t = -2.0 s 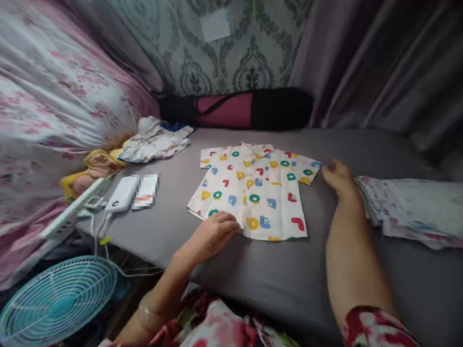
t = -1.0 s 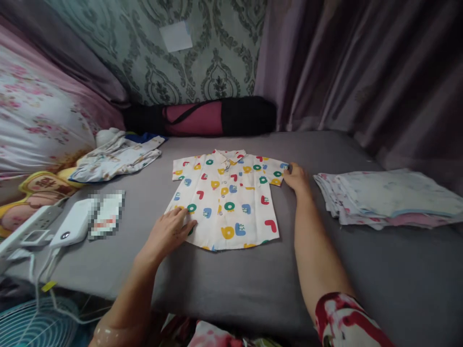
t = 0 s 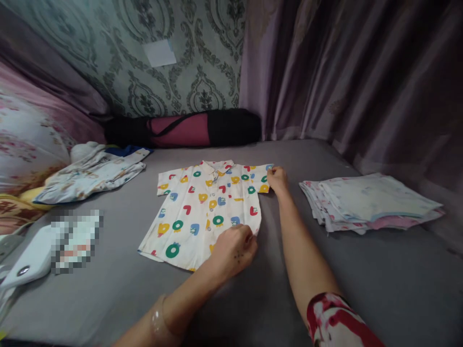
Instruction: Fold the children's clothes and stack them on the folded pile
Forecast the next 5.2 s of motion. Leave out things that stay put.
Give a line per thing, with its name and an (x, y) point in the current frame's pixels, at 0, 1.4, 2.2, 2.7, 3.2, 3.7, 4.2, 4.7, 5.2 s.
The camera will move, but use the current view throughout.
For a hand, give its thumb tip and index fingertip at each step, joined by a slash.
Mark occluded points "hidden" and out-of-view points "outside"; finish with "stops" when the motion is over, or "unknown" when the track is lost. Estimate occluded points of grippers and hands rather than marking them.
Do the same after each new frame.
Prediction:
white child's shirt with colorful letters: (210, 208) (200, 210) (200, 211) (200, 212) (198, 213) (197, 210) (193, 210) (191, 211) (189, 210)
left hand: (252, 240)/(250, 247) (223, 237)/(224, 240) (230, 258)/(241, 248) (227, 257)/(238, 249) (225, 253)/(234, 248) (222, 253)/(233, 247) (212, 248)/(223, 241) (206, 243)/(216, 240) (194, 241)/(204, 238)
right hand: (269, 170)/(268, 171) (230, 180)/(232, 171) (221, 171)/(227, 164) (222, 169)/(228, 163) (214, 174)/(220, 166) (206, 177)/(211, 169) (223, 211)/(231, 196) (218, 230)/(225, 210) (215, 226)/(222, 208)

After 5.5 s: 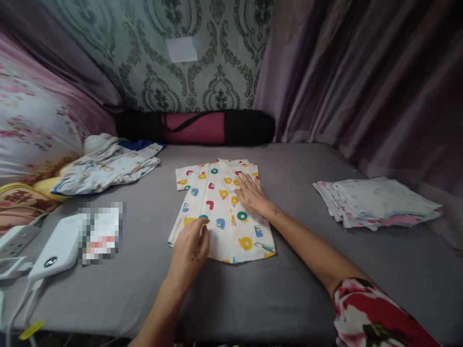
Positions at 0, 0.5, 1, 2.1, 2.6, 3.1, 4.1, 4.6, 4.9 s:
white child's shirt with colorful letters: (221, 207) (224, 210) (225, 211) (225, 210) (224, 211) (224, 211) (237, 209) stops
left hand: (206, 229)/(211, 224) (186, 227)/(178, 220) (183, 224)/(177, 221) (181, 226)/(182, 229) (182, 227)/(185, 228) (180, 228)/(183, 229) (213, 239)/(215, 234) (208, 236)/(217, 230) (210, 237)/(219, 236)
right hand: (237, 191)/(239, 179) (235, 173)/(241, 167) (218, 170)/(218, 160) (188, 172)/(184, 169) (191, 166)/(187, 166) (184, 168)/(181, 168) (239, 163)/(236, 165) (214, 170)/(217, 162) (215, 170)/(218, 162)

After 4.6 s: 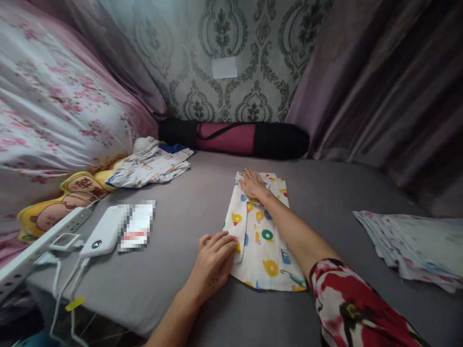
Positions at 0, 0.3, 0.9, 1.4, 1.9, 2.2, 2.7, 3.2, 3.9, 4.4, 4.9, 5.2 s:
left hand: (232, 252)/(241, 247) (234, 254)/(242, 254) (216, 240)/(222, 239) (208, 237)/(212, 235) (206, 237)/(210, 234) (205, 238)/(208, 234) (226, 252)/(235, 249) (225, 252)/(235, 249) (224, 252)/(233, 249) (227, 252)/(236, 244) (251, 261)/(249, 236) (249, 278)/(249, 246)
right hand: (240, 181)/(243, 173) (240, 181)/(244, 173) (233, 186)/(236, 177) (224, 203)/(231, 190) (216, 228)/(225, 210) (208, 252)/(212, 229) (249, 190)/(251, 182) (262, 180)/(268, 174) (241, 176)/(245, 169) (264, 187)/(268, 177) (270, 258)/(269, 232) (272, 285)/(262, 256)

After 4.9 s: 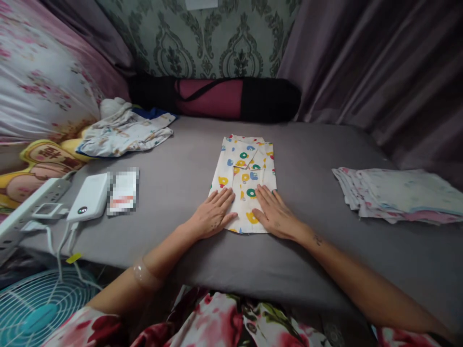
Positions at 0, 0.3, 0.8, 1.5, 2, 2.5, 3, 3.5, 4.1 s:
white child's shirt with colorful letters: (245, 183) (245, 184) (245, 184) (246, 183) (246, 172) (246, 171) stops
left hand: (236, 213)/(236, 194) (234, 225)/(235, 201) (224, 229)/(230, 212) (207, 213)/(222, 210) (213, 188)/(215, 189) (215, 183)/(214, 177) (238, 185)/(237, 172) (237, 182)/(235, 167) (221, 165)/(222, 159)
right hand: (254, 210)/(254, 189) (253, 229)/(247, 209) (247, 233)/(240, 210) (287, 227)/(267, 214) (279, 198)/(270, 195) (278, 191)/(276, 184) (245, 201)/(238, 185) (253, 191)/(245, 175) (245, 191)/(239, 176)

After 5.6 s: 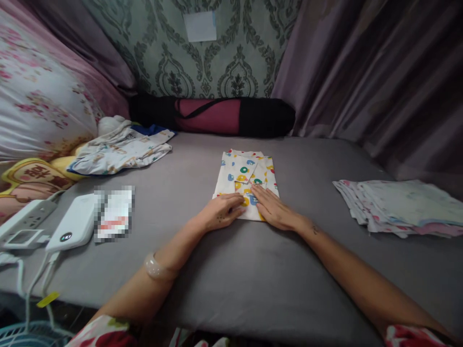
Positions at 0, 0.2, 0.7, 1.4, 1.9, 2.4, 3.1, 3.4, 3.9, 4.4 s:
white child's shirt with colorful letters: (246, 184) (247, 185) (248, 183) (250, 179) (256, 211) (252, 203) (248, 203) stops
left hand: (245, 211)/(250, 204) (244, 222)/(250, 204) (245, 214)/(246, 214) (214, 205)/(230, 197) (208, 234)/(216, 238) (225, 188)/(224, 187) (221, 184)/(221, 188) (222, 185)/(220, 189) (222, 199)/(215, 199) (219, 217)/(215, 204)
right hand: (256, 205)/(248, 188) (265, 196)/(255, 183) (253, 225)/(246, 203) (285, 202)/(267, 194) (311, 246)/(288, 247) (280, 194)/(275, 198) (276, 189)/(278, 197) (275, 190)/(277, 194) (284, 197)/(287, 198) (282, 222)/(281, 221)

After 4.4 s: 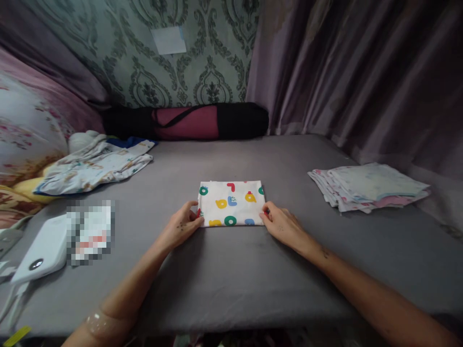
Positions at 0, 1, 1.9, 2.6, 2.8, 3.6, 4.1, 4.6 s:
left hand: (203, 218)/(200, 207) (232, 201)/(229, 188) (227, 195)/(219, 183) (219, 195)/(209, 185) (220, 195)/(209, 184) (229, 200)/(228, 191) (225, 194)/(221, 183) (222, 195)/(213, 184)
right hand: (264, 214)/(264, 214) (234, 203)/(231, 188) (239, 196)/(243, 182) (247, 195)/(254, 183) (247, 194)/(254, 183) (235, 201)/(237, 187) (233, 197)/(234, 183) (241, 195)/(250, 183)

